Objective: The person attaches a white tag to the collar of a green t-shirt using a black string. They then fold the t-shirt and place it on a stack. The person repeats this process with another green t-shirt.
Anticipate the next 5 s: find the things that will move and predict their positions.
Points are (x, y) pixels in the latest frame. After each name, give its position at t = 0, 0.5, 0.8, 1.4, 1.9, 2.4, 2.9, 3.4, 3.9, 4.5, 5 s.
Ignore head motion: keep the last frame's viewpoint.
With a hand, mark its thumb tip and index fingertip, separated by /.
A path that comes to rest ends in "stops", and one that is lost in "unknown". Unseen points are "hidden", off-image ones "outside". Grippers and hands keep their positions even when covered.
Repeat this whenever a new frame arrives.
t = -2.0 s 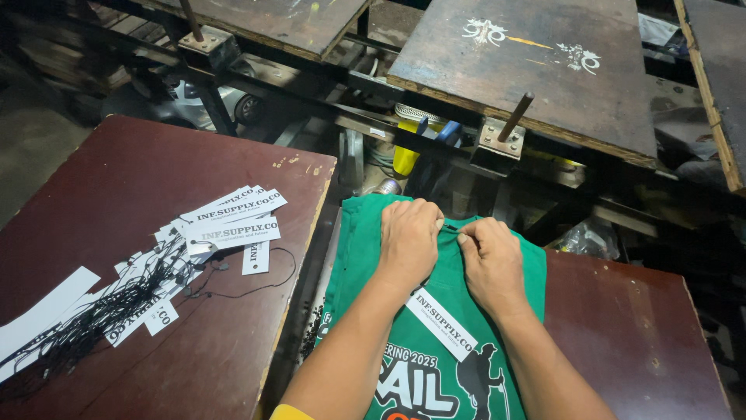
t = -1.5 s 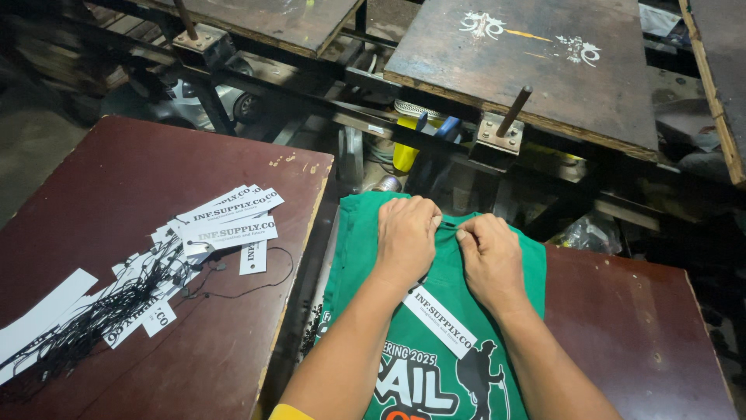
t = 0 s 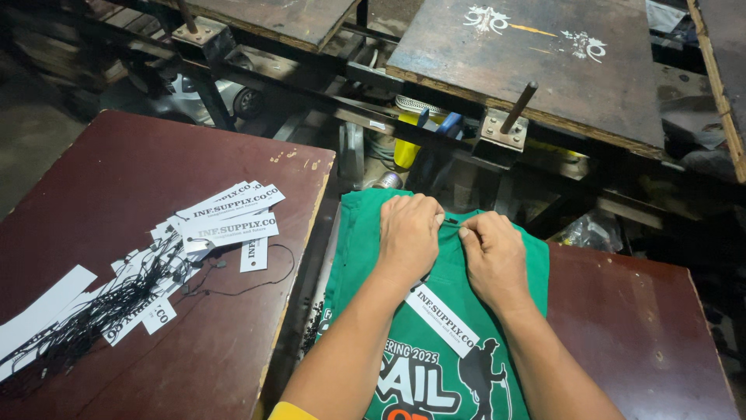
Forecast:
left hand: (441, 216)/(436, 221) (439, 214)/(434, 220) (440, 216)/(435, 220) (440, 216)/(436, 220) (445, 218)/(440, 221) (444, 216)/(440, 219) (433, 206)/(429, 211) (427, 202)/(426, 208) (426, 204)/(424, 208) stops
right hand: (463, 230)/(463, 233) (462, 229)/(463, 233) (462, 230)/(463, 233) (462, 229)/(463, 233) (461, 229)/(463, 233) (461, 228)/(461, 229) (452, 223)/(457, 222) (448, 208)/(456, 207) (449, 225)/(455, 223) (444, 226)/(452, 228) (444, 231)/(450, 232)

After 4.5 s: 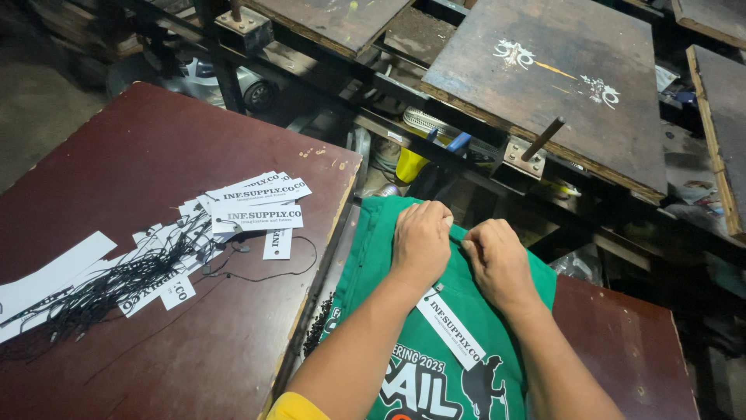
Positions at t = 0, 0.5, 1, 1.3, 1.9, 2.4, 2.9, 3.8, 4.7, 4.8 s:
left hand: (450, 218)/(447, 222) (450, 221)/(449, 222) (452, 221)/(448, 223) (452, 221)/(448, 222) (449, 221)/(447, 224) (452, 225)/(448, 228) (453, 228)/(451, 234) stops
right hand: (463, 240)/(470, 243) (461, 245)/(467, 246) (463, 247)/(469, 245) (472, 242)/(470, 233) (473, 257)/(473, 255) (472, 256)/(475, 257) (478, 249)/(480, 252) stops

